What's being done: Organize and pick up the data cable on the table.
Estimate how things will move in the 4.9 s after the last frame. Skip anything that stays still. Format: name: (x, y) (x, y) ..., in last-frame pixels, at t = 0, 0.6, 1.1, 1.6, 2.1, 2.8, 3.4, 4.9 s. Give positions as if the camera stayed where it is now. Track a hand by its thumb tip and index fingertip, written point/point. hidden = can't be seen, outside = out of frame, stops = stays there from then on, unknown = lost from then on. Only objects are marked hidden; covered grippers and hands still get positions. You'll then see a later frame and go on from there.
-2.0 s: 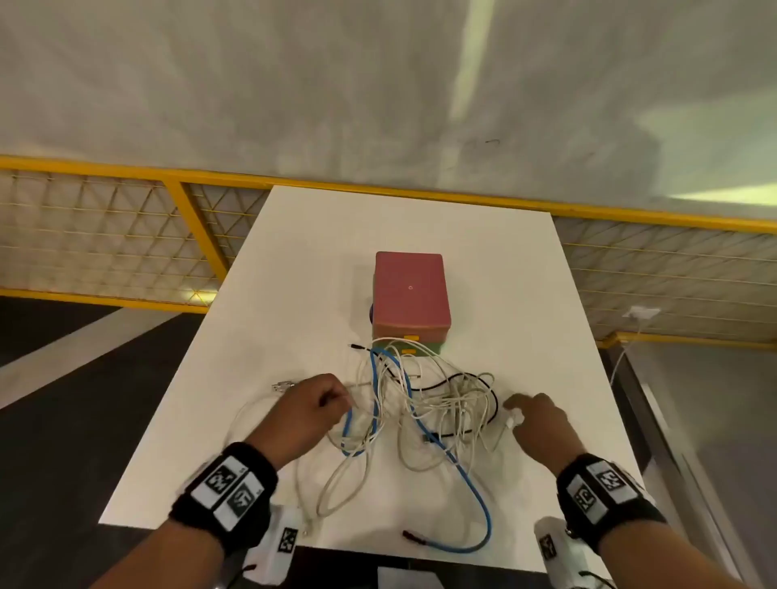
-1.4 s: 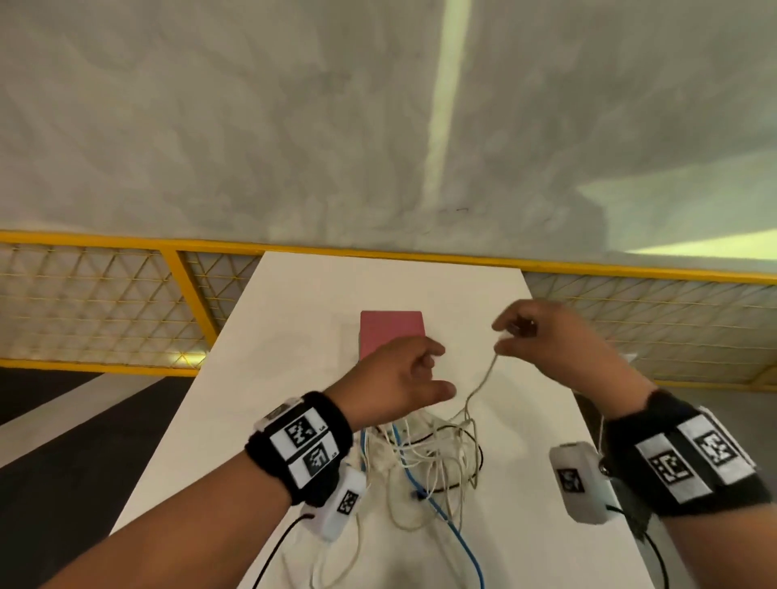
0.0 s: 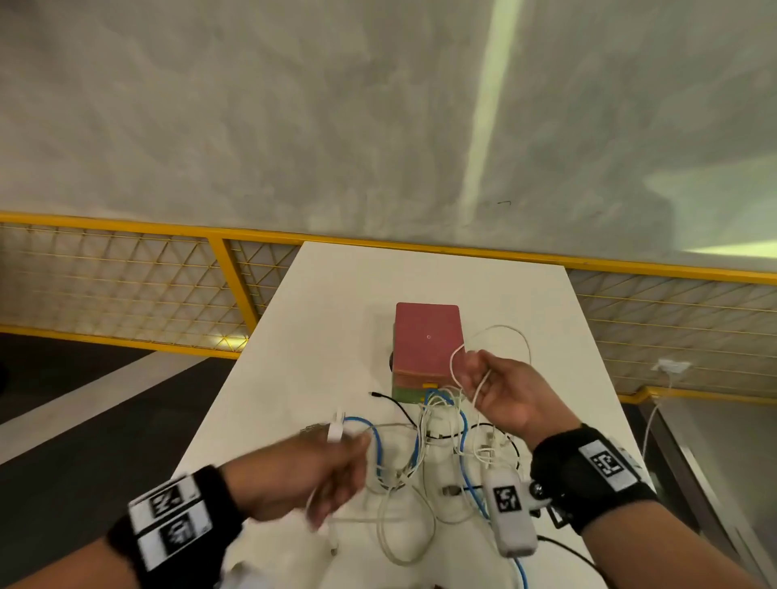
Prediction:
blue data cable: (464, 461) (464, 461) (464, 461) (464, 461) (464, 461) (464, 461) (464, 461) (378, 412)
white data cable: (443, 419) (467, 397) (463, 421) (445, 390) (428, 452) (437, 410) (311, 467) (393, 361)
left hand: (375, 431)/(359, 488) (457, 424)/(461, 430) (401, 398)/(396, 409) (452, 401)/(456, 385) (386, 540)/(368, 529) (442, 442)/(419, 450) (318, 381)/(331, 407) (378, 286)/(428, 303)
right hand: (481, 359)/(475, 356) (478, 346)/(464, 353) (477, 369)/(472, 367) (444, 376)/(430, 373) (467, 362)/(457, 363) (454, 362)/(441, 374) (382, 383)/(380, 393) (424, 361)/(427, 378)

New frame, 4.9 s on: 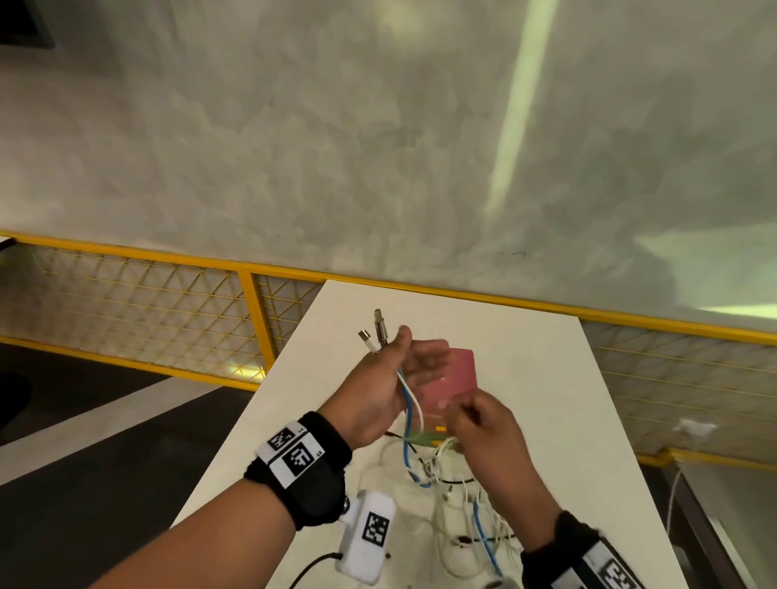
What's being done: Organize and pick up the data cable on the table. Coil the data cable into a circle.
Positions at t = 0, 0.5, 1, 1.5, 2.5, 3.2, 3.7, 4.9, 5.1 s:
blue data cable: (407, 443) (417, 432) (375, 428) (433, 412) (437, 499) outside (354, 580) (372, 545) (370, 545)
white data cable: (413, 401) (392, 486) (324, 421) (388, 516) (393, 503) (292, 486) (280, 482) (380, 502) (377, 498)
left hand: (403, 330)/(448, 348) (394, 387)/(393, 440) (279, 316)/(262, 405) (436, 370)/(423, 403) (452, 419)/(434, 425) outside/(354, 575) (392, 534)/(366, 534) (412, 425)/(415, 440) (407, 429)/(401, 446)
right hand: (442, 403)/(444, 420) (421, 404)/(414, 414) (468, 384)/(468, 380) (449, 374)/(423, 377) (457, 395)/(428, 402) (483, 389)/(476, 395) (466, 504)/(464, 508) (465, 503)/(454, 493) (464, 513)/(454, 502)

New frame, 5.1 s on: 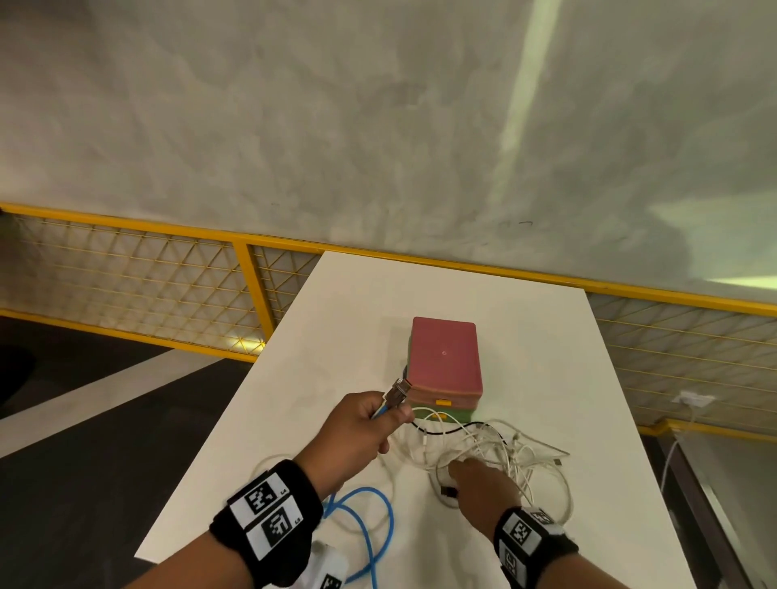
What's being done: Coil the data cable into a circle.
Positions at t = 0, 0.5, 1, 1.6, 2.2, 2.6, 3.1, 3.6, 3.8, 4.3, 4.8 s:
blue data cable: (367, 520) (366, 520) (360, 513) (413, 451) (387, 460) (347, 555) (366, 530) (339, 524) (331, 513) (322, 484) (335, 473)
black data cable: (459, 429) (441, 474) (439, 426) (463, 424) (434, 413) (432, 480) (368, 518) (337, 451) (292, 420) (297, 391) (318, 428)
white data cable: (374, 474) (382, 472) (380, 461) (419, 333) (393, 321) (323, 430) (274, 464) (265, 455) hidden hidden hidden
white data cable: hidden hidden hidden hidden hidden (363, 412) (363, 412) (363, 412) (361, 411) (360, 374) (363, 374)
left hand: (406, 405)/(400, 421) (407, 388)/(420, 403) (392, 400)/(403, 415) (440, 337)/(460, 347) (420, 322)/(439, 363) (385, 468)/(357, 500) (423, 430)/(417, 429) (369, 445)/(369, 455) (328, 407)/(343, 413) (312, 353)/(345, 357) (368, 342)/(397, 353)
right hand: (463, 485)/(453, 474) (458, 453)/(444, 449) (432, 473)/(429, 471) (437, 361)/(425, 365) (432, 380)/(412, 407) (479, 364)/(466, 365) (420, 383)/(402, 393) (384, 422)/(381, 427) (357, 431)/(366, 430) (360, 390)/(363, 396) (369, 393)/(365, 391)

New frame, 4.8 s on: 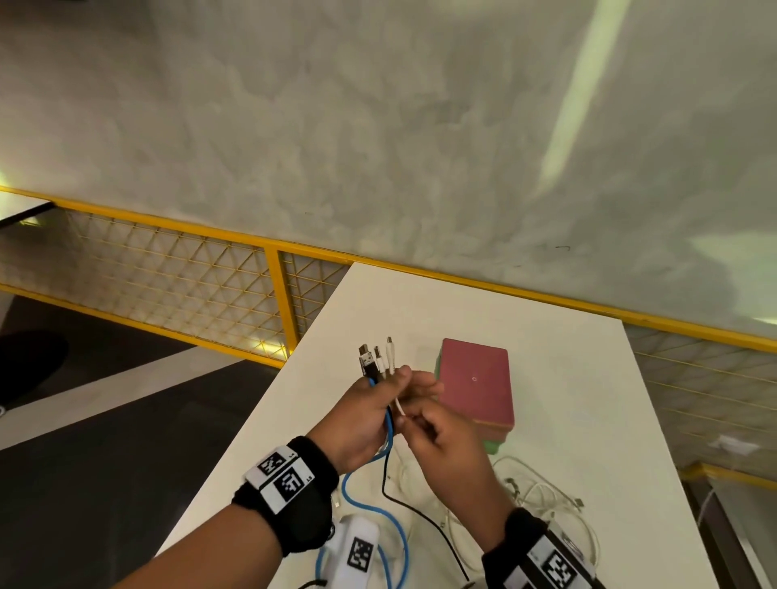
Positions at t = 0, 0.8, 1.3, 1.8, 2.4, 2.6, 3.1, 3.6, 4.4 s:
blue data cable: (364, 504) (370, 571) (365, 558) outside (401, 563) (397, 568) outside (361, 553) (363, 540)
black data cable: (407, 505) (330, 562) (341, 524) (427, 584) (436, 561) (442, 571) outside (378, 552) (373, 531)
white data cable: (398, 401) (425, 466) (464, 476) (474, 477) (460, 518) (472, 492) (454, 575) (402, 541) (417, 540)
white data cable: hidden hidden hidden hidden hidden hidden (450, 475) (420, 460) (465, 509)
tangle of white cables: (537, 500) (478, 481) (552, 441) (546, 464) stops
left hand: (406, 368)/(433, 380) (388, 490)/(365, 521) (407, 415)/(409, 440) (423, 552)/(430, 555) (483, 463)/(481, 453) (466, 495)/(457, 490) (413, 525)/(410, 526) (392, 435)/(407, 452) (393, 411)/(406, 428)
right hand: (404, 421)/(399, 419) (457, 394)/(455, 393) (479, 414)/(465, 417) (488, 417)/(484, 414) (467, 425)/(443, 422) (466, 438)/(442, 439) (459, 525)/(452, 524) (412, 473)/(423, 473) (446, 469)/(433, 466)

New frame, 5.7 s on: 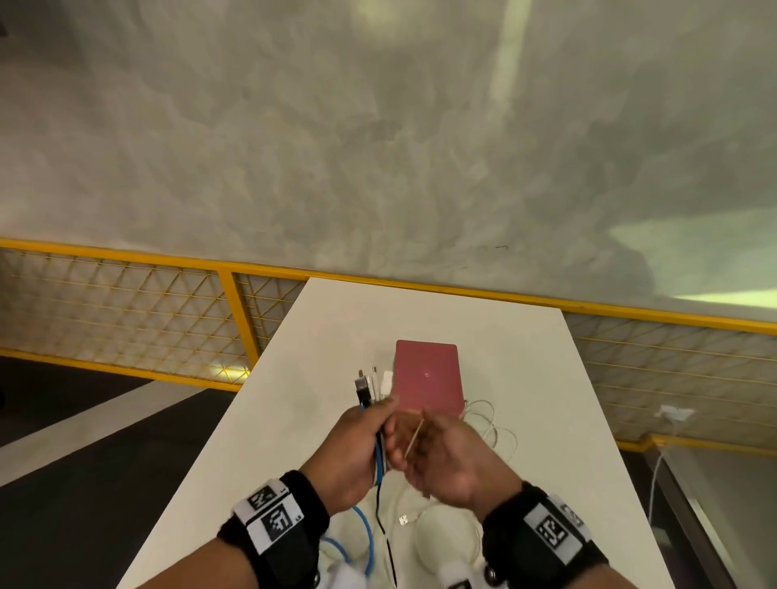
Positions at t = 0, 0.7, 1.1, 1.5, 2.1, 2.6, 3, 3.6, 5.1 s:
blue data cable: (362, 528) (344, 524) (359, 570) (321, 567) outside (322, 575) (334, 579) (337, 565) (371, 508)
black data cable: (381, 525) (358, 524) (346, 577) (324, 565) outside (332, 575) (340, 579) (345, 560) (400, 498)
white data cable: (391, 528) (382, 559) (376, 578) outside hidden hidden hidden (382, 551) hidden
white data cable: (415, 435) (417, 465) (436, 443) (446, 479) (441, 462) (446, 462) (452, 473) (370, 516) (419, 495)
white data cable: hidden hidden hidden hidden hidden hidden outside outside (415, 410)
tangle of white cables: (483, 427) (481, 433) (458, 480) (448, 504) (449, 501) (456, 514) (464, 511) (458, 494) (458, 494)
left hand: (398, 395)/(388, 433) (396, 402)/(396, 414) (406, 536)/(391, 531) (359, 445)/(337, 452) (410, 542)/(384, 525) (382, 490)/(373, 463) (410, 539)/(402, 504) (369, 409)/(377, 428) (420, 370)/(446, 388)
right hand: (419, 412)/(401, 424) (420, 411)/(403, 411) (441, 401)/(438, 399) (447, 408)/(446, 408) (454, 403)/(448, 401) (456, 429)/(448, 428) (477, 427)/(473, 430) outside (422, 398)/(424, 395)

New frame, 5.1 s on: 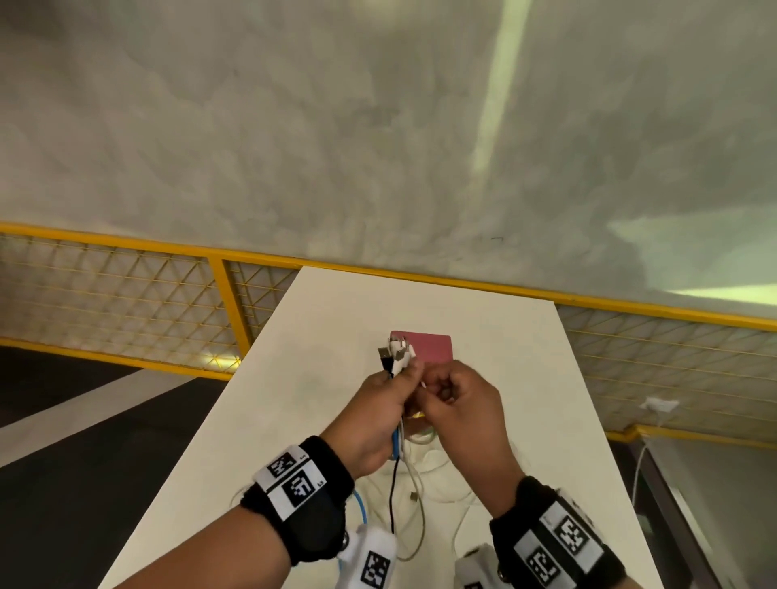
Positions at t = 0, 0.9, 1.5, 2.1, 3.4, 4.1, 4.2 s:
blue data cable: (364, 498) (350, 526) (326, 556) (317, 558) (322, 566) (338, 581) (308, 588)
black data cable: (393, 488) (380, 528) (362, 539) (334, 545) (312, 582) outside hidden
white data cable: hidden (387, 542) (383, 547) (367, 522) outside outside outside
white data cable: (413, 486) (395, 536) (396, 528) (391, 536) outside outside outside
white data cable: (410, 401) (385, 433) (345, 474) (379, 453) (449, 425) (449, 474) (402, 438)
left hand: (415, 360)/(441, 379) (360, 370)/(390, 391) (352, 399)/(358, 430) (294, 446)/(279, 475) (299, 553)/(293, 542) (394, 554)/(390, 537) outside
right hand: (417, 389)/(419, 386) (389, 425)/(391, 453) (344, 431)/(341, 444) (447, 387)/(446, 391) (486, 388)/(481, 394) (461, 401)/(454, 403) (467, 402)/(465, 406)

